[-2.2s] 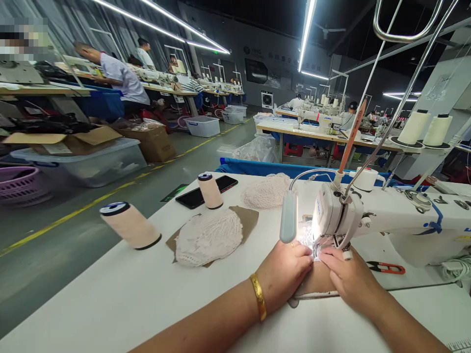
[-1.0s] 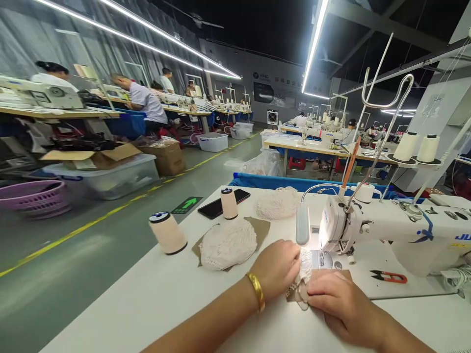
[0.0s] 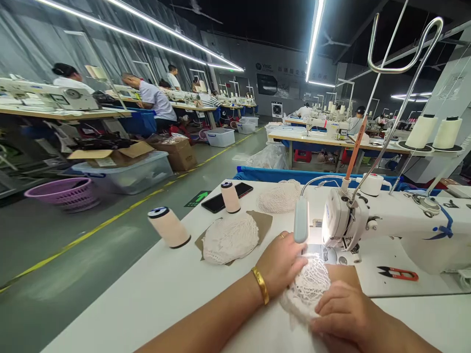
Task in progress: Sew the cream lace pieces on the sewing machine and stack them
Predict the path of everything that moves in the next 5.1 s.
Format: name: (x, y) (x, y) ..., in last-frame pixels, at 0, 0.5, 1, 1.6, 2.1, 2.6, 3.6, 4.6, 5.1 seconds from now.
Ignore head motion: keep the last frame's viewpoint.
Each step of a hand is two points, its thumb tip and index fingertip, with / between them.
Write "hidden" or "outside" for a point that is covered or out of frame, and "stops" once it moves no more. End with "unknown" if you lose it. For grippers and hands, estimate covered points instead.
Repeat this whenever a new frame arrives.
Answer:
cream lace piece: (309, 287) (317, 314) (322, 313) (322, 316) (324, 316) outside (340, 317) (340, 293) (338, 287)
left hand: (303, 259)/(304, 254) (318, 269)/(318, 283) (317, 271)/(330, 269) (319, 271)/(326, 279) (321, 273)/(328, 281) (354, 338)/(352, 346) (325, 276)/(322, 290) (323, 270)/(324, 274) (323, 267)/(325, 272)
right hand: (319, 343)/(306, 334) (329, 289)/(330, 273) (333, 284)/(333, 291) (333, 286)/(330, 290) (337, 283)/(330, 283) (358, 341)/(364, 347) (336, 286)/(333, 295) (343, 269)/(328, 264) (342, 267)/(327, 262)

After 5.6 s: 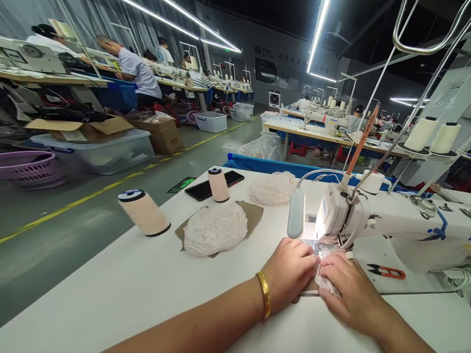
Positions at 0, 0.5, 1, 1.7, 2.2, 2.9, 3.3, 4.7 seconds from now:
cream lace piece: (324, 273) (325, 259) (321, 265) (322, 260) (321, 258) (319, 256) (321, 255) (312, 259)
left hand: (312, 266)/(317, 268) (314, 265)/(316, 265) (313, 275)/(314, 288) (311, 273)/(315, 281) (309, 272)/(316, 276) (306, 246)/(311, 248) (304, 243)/(308, 246) (308, 273)/(310, 275)
right hand: (322, 286)/(322, 285) (330, 258)/(327, 264) (325, 286)/(320, 286) (327, 276)/(319, 277) (328, 270)/(320, 271) (328, 264)/(318, 256) (332, 266)/(321, 258) (332, 269)/(317, 263)

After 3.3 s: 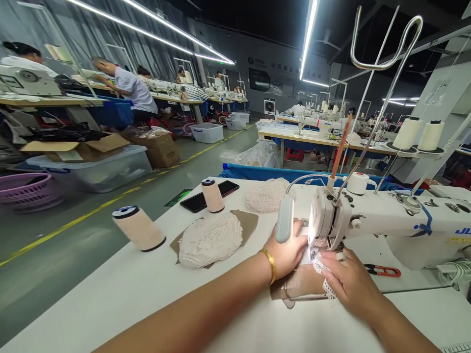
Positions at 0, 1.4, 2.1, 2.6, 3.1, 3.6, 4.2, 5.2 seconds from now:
cream lace piece: (316, 259) (308, 264) (306, 252) (307, 258) (306, 263) (306, 258) stops
left hand: (300, 248)/(304, 251) (304, 278)/(306, 280) (300, 264)/(308, 272) (309, 283)/(305, 294) (307, 278)/(309, 287) (307, 271)/(310, 278) (305, 280)/(312, 288) (306, 278)/(313, 286)
right hand: (328, 269)/(317, 262) (328, 273)/(312, 267) (323, 266)/(313, 267) (322, 273)/(326, 288) (326, 276)/(324, 290) (327, 270)/(316, 270) (330, 275)/(324, 286) (330, 274)/(318, 276)

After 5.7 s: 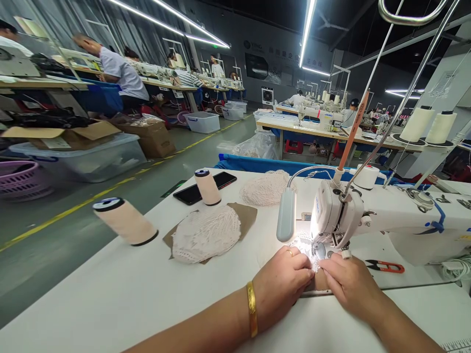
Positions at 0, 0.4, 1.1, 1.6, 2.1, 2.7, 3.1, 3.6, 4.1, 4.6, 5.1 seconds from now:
cream lace piece: (306, 250) (306, 250) (306, 243) (307, 244) (301, 251) (300, 262) (300, 260) (295, 279) (286, 306) (293, 305) (292, 305)
left hand: (309, 273)/(315, 281) (308, 274)/(314, 282) (308, 267)/(313, 273) (306, 265)/(308, 267) (296, 275)/(293, 287) (301, 291)/(294, 304) (301, 276)/(297, 292) (298, 251)/(301, 245) (305, 275)/(300, 271) (314, 264)/(303, 272) (313, 262)/(305, 265)
right hand: (332, 269)/(320, 271) (332, 268)/(320, 272) (331, 263)/(318, 261) (331, 260)/(316, 252) (330, 262)/(319, 258) (330, 266)/(319, 268) (327, 269)/(316, 268) (319, 277)/(306, 272) (312, 284)/(319, 288) (320, 271)/(321, 286) (324, 274)/(324, 280)

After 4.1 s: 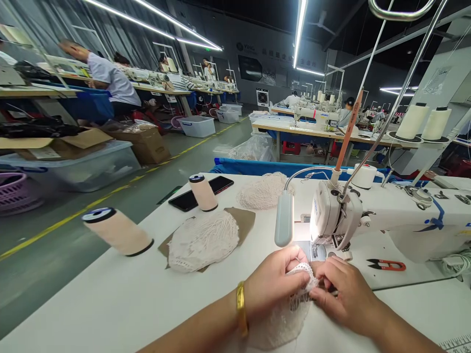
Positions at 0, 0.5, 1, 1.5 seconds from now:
left hand: (306, 278)/(301, 273) (315, 266)/(304, 275) (314, 264)/(306, 267) (314, 273)/(308, 270)
right hand: (314, 286)/(321, 290) (322, 273)/(323, 288) (326, 275)/(326, 281) (325, 275)/(326, 288)

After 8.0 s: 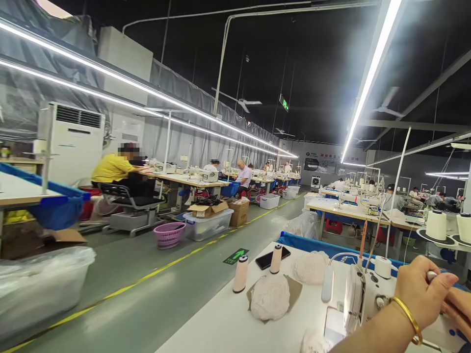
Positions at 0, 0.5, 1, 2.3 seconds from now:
left hand: (455, 277)/(442, 282) (443, 271)/(436, 275) (440, 268)/(438, 272) (436, 252)/(434, 262)

